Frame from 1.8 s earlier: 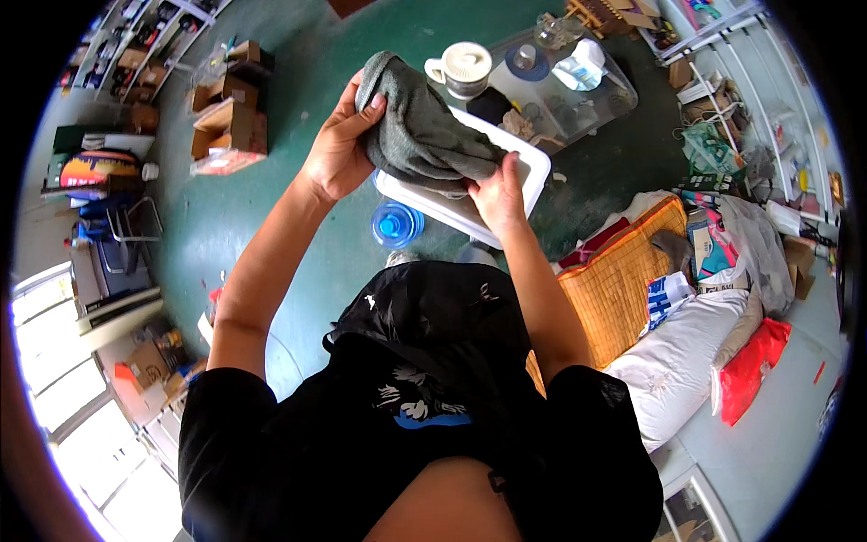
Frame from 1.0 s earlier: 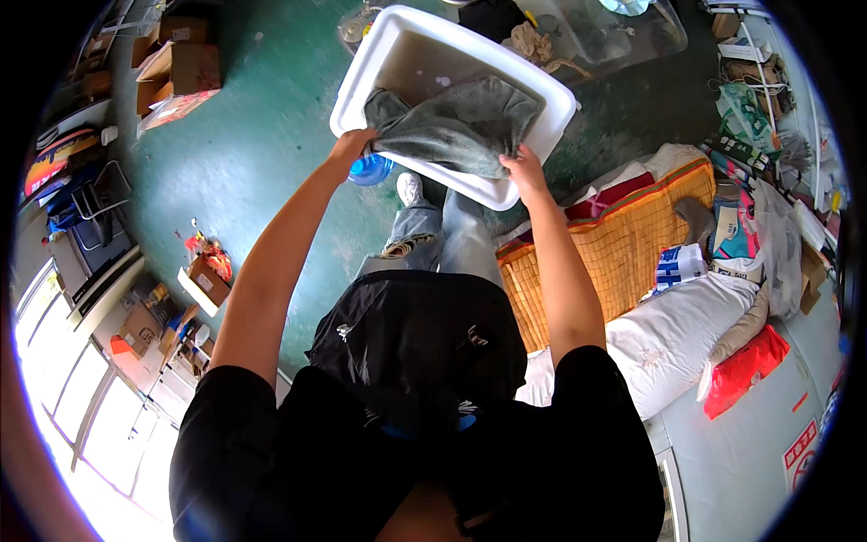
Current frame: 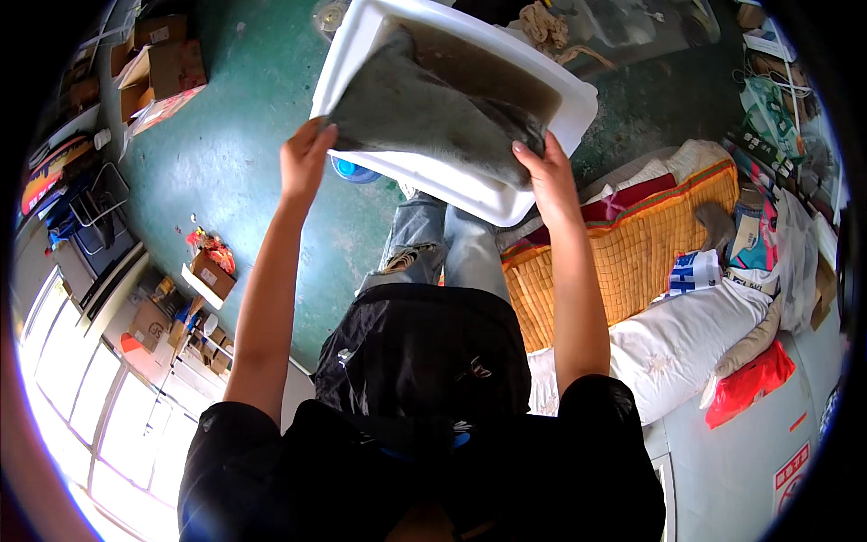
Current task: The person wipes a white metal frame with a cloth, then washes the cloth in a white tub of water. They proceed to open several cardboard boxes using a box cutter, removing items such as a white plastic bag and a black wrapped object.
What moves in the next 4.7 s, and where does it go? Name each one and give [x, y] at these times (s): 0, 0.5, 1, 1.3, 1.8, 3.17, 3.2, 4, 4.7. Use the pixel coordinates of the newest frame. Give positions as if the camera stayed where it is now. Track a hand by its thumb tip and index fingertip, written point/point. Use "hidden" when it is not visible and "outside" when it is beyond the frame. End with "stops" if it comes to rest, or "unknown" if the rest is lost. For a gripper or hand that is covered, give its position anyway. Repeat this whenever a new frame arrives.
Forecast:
grey-green cloth: [427, 119] [447, 123] [451, 112] [465, 123] [440, 102] [423, 109] [437, 102] [446, 108] [417, 102]
left hand: [329, 132]/[329, 122] [420, 130]/[429, 86] [423, 100]/[415, 99] [439, 76]/[463, 92] [429, 90]/[448, 90] [418, 84]/[435, 96] [423, 84]/[440, 97] [422, 115]/[402, 89] [410, 82]/[427, 84]
right hand: [515, 146]/[525, 124] [471, 155]/[491, 106] [478, 137]/[477, 117] [514, 147]/[491, 116] [437, 98]/[448, 98] [402, 115]/[417, 104] [417, 106]/[432, 99] [478, 117]/[502, 110] [404, 111]/[425, 112]

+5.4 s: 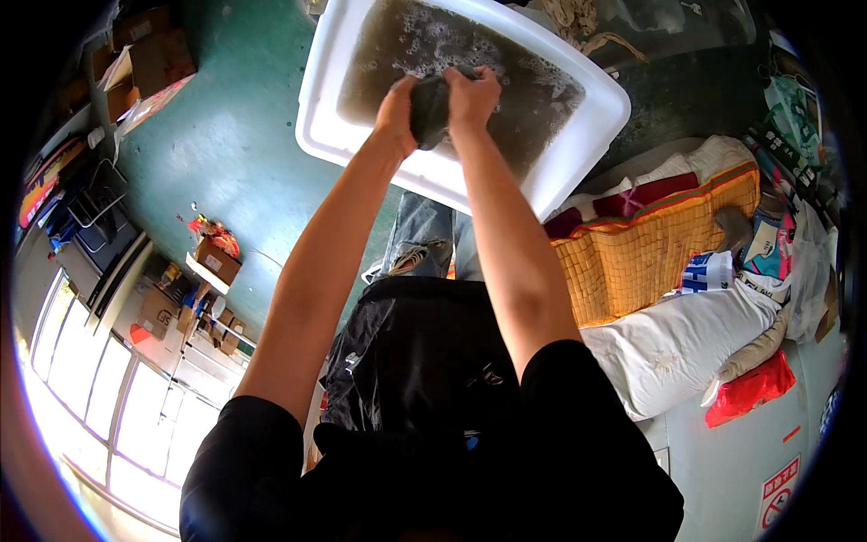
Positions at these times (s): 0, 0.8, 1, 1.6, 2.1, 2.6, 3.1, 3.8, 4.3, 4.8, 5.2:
grey-green cloth: [432, 106] [440, 83] [439, 84] [397, 129] [426, 113] [448, 123] [447, 144] [457, 170] [479, 193] [500, 170] [588, 60]
left hand: [412, 76]/[432, 81] [384, 68]/[375, 72] [414, 103]/[403, 79] [402, 116]/[405, 105] [408, 110]/[429, 96] [405, 100]/[435, 96] [415, 93]/[440, 102] [485, 260]/[489, 247] [504, 252]/[503, 246] [517, 219]/[521, 214] [445, 155]/[412, 82]
right hand: [443, 72]/[458, 75] [484, 77]/[503, 84] [476, 100]/[502, 91] [355, 192]/[365, 172] [435, 85]/[457, 78] [489, 89]/[448, 80] [442, 147]/[455, 124] [417, 147]/[424, 162] [434, 190]/[453, 194] [455, 152]/[477, 161] [631, 29]/[598, 29]

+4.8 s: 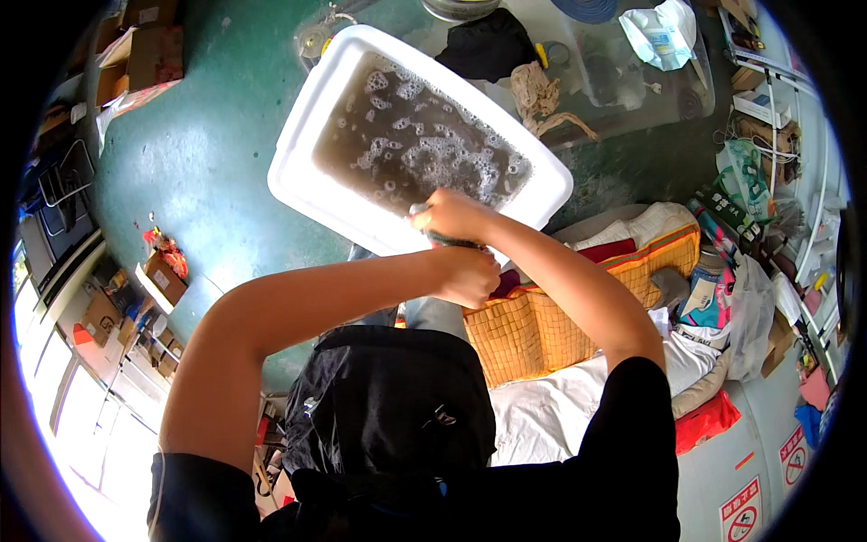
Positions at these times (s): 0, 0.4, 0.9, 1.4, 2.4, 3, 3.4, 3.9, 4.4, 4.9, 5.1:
grey-green cloth: [451, 238] [547, 149] [560, 44] [560, 44] hidden hidden hidden hidden hidden hidden hidden
left hand: [461, 284]/[465, 280] [406, 225]/[390, 156] [314, 286]/[306, 267] [221, 389]/[227, 376] [161, 443]/[159, 439] [151, 401]/[150, 398] [149, 334]/[153, 328] [118, 338]/[121, 338] [104, 324]/[116, 306] [90, 320]/[103, 309] [85, 315]/[100, 308]
right hand: [414, 220]/[432, 230] [591, 125]/[561, 123] [528, 125]/[537, 82] [361, 153]/[381, 116] [52, 277]/[54, 260] [94, 269]/[99, 244] [131, 312]/[143, 312] [107, 322]/[110, 315] [99, 370]/[98, 362] [98, 365]/[96, 354] [95, 363]/[92, 346]

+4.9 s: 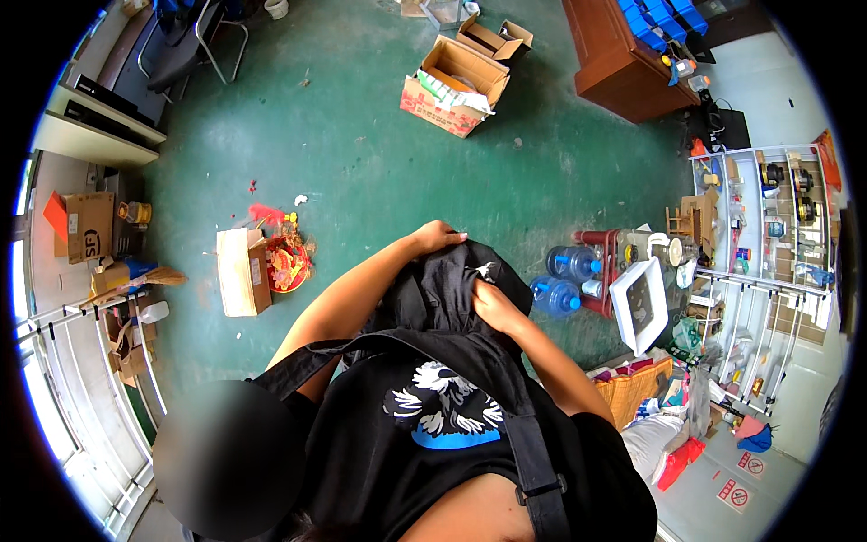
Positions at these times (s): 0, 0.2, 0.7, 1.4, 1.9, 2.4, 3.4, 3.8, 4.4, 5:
white box cutter: hidden hidden hidden hidden [582, 124] [573, 79] [500, 99] [508, 77] [523, 44] [506, 34]
left hand: [467, 237]/[451, 244] [462, 223]/[446, 239] [460, 221]/[444, 234] [486, 184]/[469, 197] [524, 140]/[506, 151] [455, 74]/[448, 82] [416, 74]/[407, 76] [403, 84]/[383, 81] [426, 112]/[431, 119] [427, 109]/[431, 115]
right hand: [463, 292]/[458, 277] [453, 284]/[450, 262] [432, 262]/[429, 242] [462, 208]/[455, 197] [586, 124]/[579, 121] [566, 75]/[560, 78] [494, 99]/[500, 105] [505, 76]/[508, 81] [524, 49]/[524, 41] [504, 35]/[506, 36]

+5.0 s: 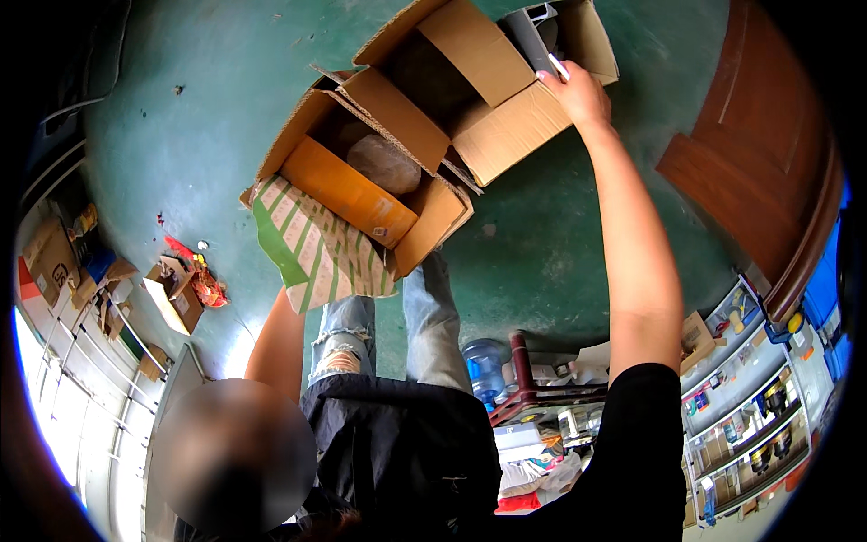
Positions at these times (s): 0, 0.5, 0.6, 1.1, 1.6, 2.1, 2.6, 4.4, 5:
white box cutter: [559, 69] [660, 92] [692, 117] [740, 264] [659, 321] hidden hidden [300, 489] [268, 466]
brown cardboard box with yellow tape stripe: [450, 88] [450, 88] [450, 88] [450, 88] [479, 96] [648, 108] [596, 238] [269, 463] [266, 471]
small grey cardboard box: [562, 47] [579, 57] [593, 49] [659, 115] [655, 206] [515, 151] stops
left hand: [302, 234]/[316, 230] [296, 237]/[308, 232] [287, 245]/[294, 238] [309, 177]/[305, 165] [440, 123]/[424, 116] [572, 297]/[591, 260] [435, 429]/[441, 429] [320, 457]/[322, 432] [301, 469]/[294, 434]
right hand: [550, 73]/[559, 71] [651, 90]/[652, 94] [679, 106]/[679, 113] [736, 247]/[731, 242] [668, 296]/[659, 296] [553, 193]/[555, 195] [582, 279]/[549, 256] [305, 492]/[288, 480] [266, 475]/[271, 466]

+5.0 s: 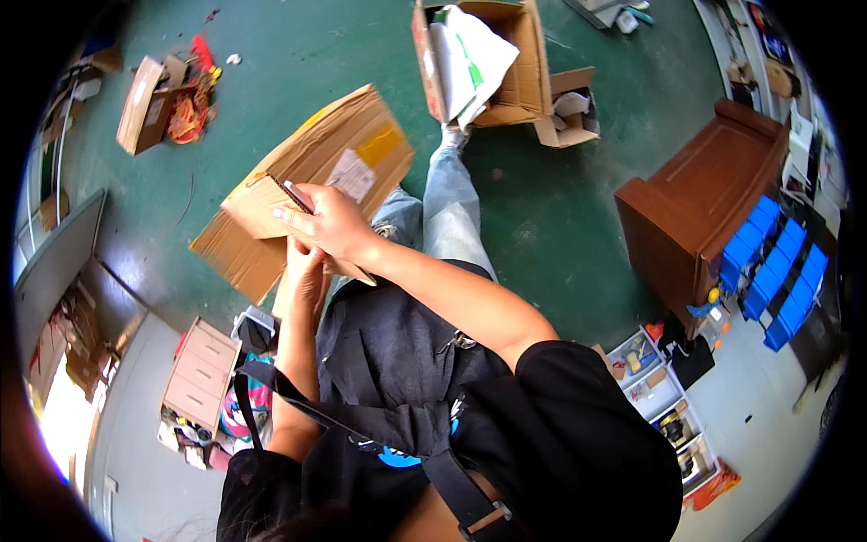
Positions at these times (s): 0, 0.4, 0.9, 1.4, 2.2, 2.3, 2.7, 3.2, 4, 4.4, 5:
white box cutter: [297, 198] [351, 184] [531, 117] [527, 78] [563, 95] [570, 103] [557, 167] [550, 143] hidden hidden hidden
brown cardboard box with yellow tape stripe: [314, 183] [322, 181] [292, 154] [317, 66] [338, 68] stops
worn cardboard box with yellow-taped flaps: [512, 65] [512, 65] [512, 65] [485, 62] [497, 60] [508, 56] [516, 46] [484, 65] [512, 62] [514, 73] [525, 94]
white and green striped bag: [470, 60] [470, 60] [470, 60] [470, 60] [434, 45] [432, 41] hidden hidden hidden hidden hidden
left hand: [319, 247]/[312, 213] [319, 220]/[300, 208] [332, 173]/[321, 166] [341, 109]/[326, 99] [404, 56]/[391, 59] [379, 50]/[383, 60] [452, 118]/[413, 89] [425, 111]/[402, 85] [558, 142]/[544, 89] [570, 144]/[554, 95] [586, 169]/[577, 125]
right hand: [280, 213]/[289, 210] [340, 186]/[344, 176] [526, 116]/[528, 110] [524, 84]/[533, 80] [552, 90]/[553, 96] [559, 97]/[562, 104] [547, 159]/[552, 144] [546, 137]/[552, 133] [562, 124]/[564, 122] [567, 139]/[569, 140] [586, 177]/[587, 180]

